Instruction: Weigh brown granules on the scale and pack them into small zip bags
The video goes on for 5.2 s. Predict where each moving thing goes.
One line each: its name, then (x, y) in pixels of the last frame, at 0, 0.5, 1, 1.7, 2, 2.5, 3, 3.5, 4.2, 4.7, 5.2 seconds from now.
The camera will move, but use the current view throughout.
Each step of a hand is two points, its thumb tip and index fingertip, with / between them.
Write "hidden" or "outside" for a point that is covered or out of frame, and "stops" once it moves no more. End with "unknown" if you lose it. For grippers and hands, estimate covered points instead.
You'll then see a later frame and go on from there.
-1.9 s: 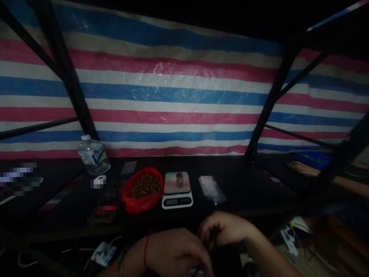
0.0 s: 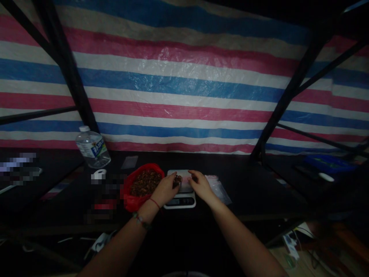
left hand: (178, 186)/(178, 173) (177, 185)/(179, 174) (164, 178)/(167, 173) (144, 185)/(147, 184) (144, 181)/(146, 181) (145, 181)/(150, 181) (180, 174)/(185, 174) (182, 175)/(186, 175) (182, 178)/(186, 174) (185, 179)/(186, 177) (152, 186)/(154, 182)
right hand: (190, 179)/(187, 171) (196, 177)/(193, 174) (199, 177)/(196, 175) (206, 178)/(204, 176) (207, 178)/(205, 175) (208, 178)/(206, 174) (209, 177)/(207, 173) (210, 176)/(207, 173) (209, 177)/(207, 174) (209, 177)/(207, 173) (209, 179)/(207, 177)

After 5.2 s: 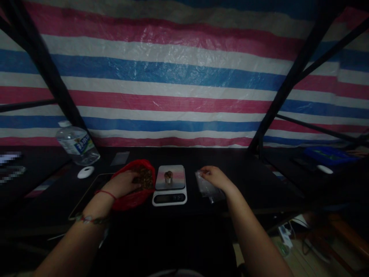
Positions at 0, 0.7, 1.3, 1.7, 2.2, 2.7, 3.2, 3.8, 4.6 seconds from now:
small clear zip bag: hidden hidden hidden (206, 181) (205, 167) (161, 191) (157, 203) (159, 192) (155, 204)
left hand: (140, 183)/(143, 179) (136, 184)/(139, 185) (136, 186)/(138, 184) (135, 180)/(138, 181) (139, 177)/(140, 175) (151, 190)/(155, 189) (157, 197)/(164, 194) (148, 185)/(151, 176) (163, 218)/(166, 190)
right hand: (201, 175)/(200, 172) (167, 184)/(167, 166) (192, 170)/(193, 164) (207, 188)/(208, 175) (209, 167)/(206, 156) (170, 191)/(166, 181) (166, 202)/(158, 206) (164, 199)/(160, 188) (158, 205)/(156, 204)

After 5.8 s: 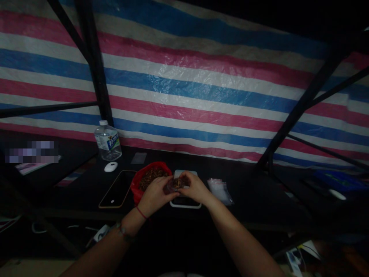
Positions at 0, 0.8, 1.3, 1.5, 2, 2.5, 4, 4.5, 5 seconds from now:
small clear measuring cup: (181, 182) (181, 176) (189, 179) (187, 180) (187, 180) (187, 180) (176, 176) (158, 182) (153, 178)
small clear zip bag: (170, 186) (171, 181) (160, 189) (164, 193) (172, 206) (175, 214) (153, 184) (150, 183) (146, 176)
left hand: (178, 195)/(174, 178) (176, 187)/(172, 172) (157, 174)/(169, 170) (162, 178)/(175, 175) (175, 197)/(184, 200) (175, 232)/(189, 224) (156, 187)/(155, 185) (154, 186)/(152, 185) (153, 179)/(150, 177)
right hand: (179, 191)/(178, 179) (178, 183)/(173, 168) (188, 181)/(186, 172) (186, 179)/(187, 165) (180, 198)/(179, 199) (149, 194)/(144, 180) (177, 181)/(171, 170) (160, 189)/(160, 184) (152, 185)/(152, 179)

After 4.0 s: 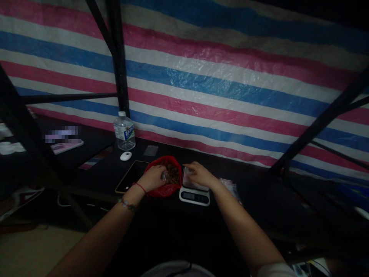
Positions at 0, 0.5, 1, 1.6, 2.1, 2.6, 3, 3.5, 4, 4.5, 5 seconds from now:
small clear measuring cup: (188, 172) (170, 175) (165, 171) (164, 169) (165, 169) (189, 169) (198, 175) (198, 175) (198, 175) (197, 173) (172, 167)
small clear zip bag: (165, 176) (162, 175) (159, 168) (154, 165) (153, 163) (157, 164) (169, 172) (192, 197) (179, 177) (176, 177) (156, 164)
left hand: (167, 180)/(166, 177) (165, 178)/(163, 178) (165, 171)/(162, 170) (162, 165)/(159, 163) (162, 164)/(158, 162) (167, 167)/(163, 159) (179, 178)/(176, 170) (195, 205)/(197, 194) (185, 182)/(182, 176) (180, 181)/(178, 177) (165, 161)/(161, 162)
right hand: (188, 176)/(183, 165) (171, 182)/(171, 177) (163, 177)/(163, 171) (161, 175)/(163, 164) (163, 175)/(163, 167) (187, 171)/(189, 164) (198, 178)/(199, 166) (191, 200)/(190, 201) (203, 166)/(199, 161) (195, 178)/(198, 162) (173, 172)/(171, 165)

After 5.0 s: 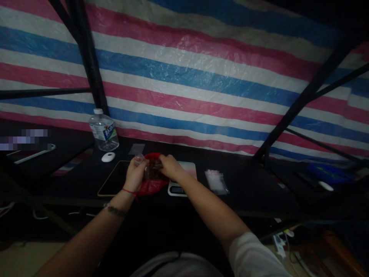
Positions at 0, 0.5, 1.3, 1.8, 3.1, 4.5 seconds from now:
small clear measuring cup: (159, 164) (187, 162) (187, 170) (187, 170) (187, 170) (150, 166)
small clear zip bag: (140, 162) (144, 163) (154, 170) (154, 170) (145, 163) (139, 164)
left hand: (149, 159)/(146, 160) (153, 161)/(149, 160) (161, 170)/(158, 169) (161, 171)/(158, 170) (154, 164)/(150, 162) (147, 166)/(142, 164)
right hand: (160, 169)/(158, 162) (186, 167)/(185, 157) (197, 189)/(195, 187) (197, 194)/(194, 192) (192, 172)/(195, 159) (146, 173)/(145, 166)

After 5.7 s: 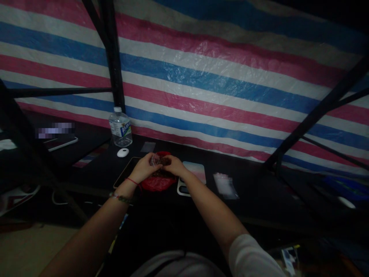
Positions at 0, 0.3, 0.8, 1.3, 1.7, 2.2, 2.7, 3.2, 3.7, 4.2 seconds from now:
small clear measuring cup: (165, 162) (164, 162) (184, 163) (195, 169) (197, 169) (197, 169) (197, 169) (197, 169) (196, 166) (196, 176)
small clear zip bag: (155, 161) (154, 161) (150, 158) (171, 170) (191, 190) (195, 195) (186, 184) (172, 173) (175, 176) (180, 179)
left hand: (162, 165)/(158, 160) (162, 164)/(158, 160) (161, 160)/(155, 157) (180, 176)/(177, 168) (195, 198)/(193, 190) (186, 200)/(198, 187) (192, 195)/(193, 172) (181, 172)/(179, 167) (185, 178)/(182, 173) (188, 186)/(186, 176)
right hand: (161, 168)/(161, 160) (159, 170)/(160, 161) (183, 167)/(183, 160) (196, 170)/(196, 161) (195, 189)/(191, 191) (198, 203)/(195, 198) (186, 186)/(183, 186) (195, 168)/(200, 154) (193, 170)/(194, 164) (188, 183)/(189, 172)

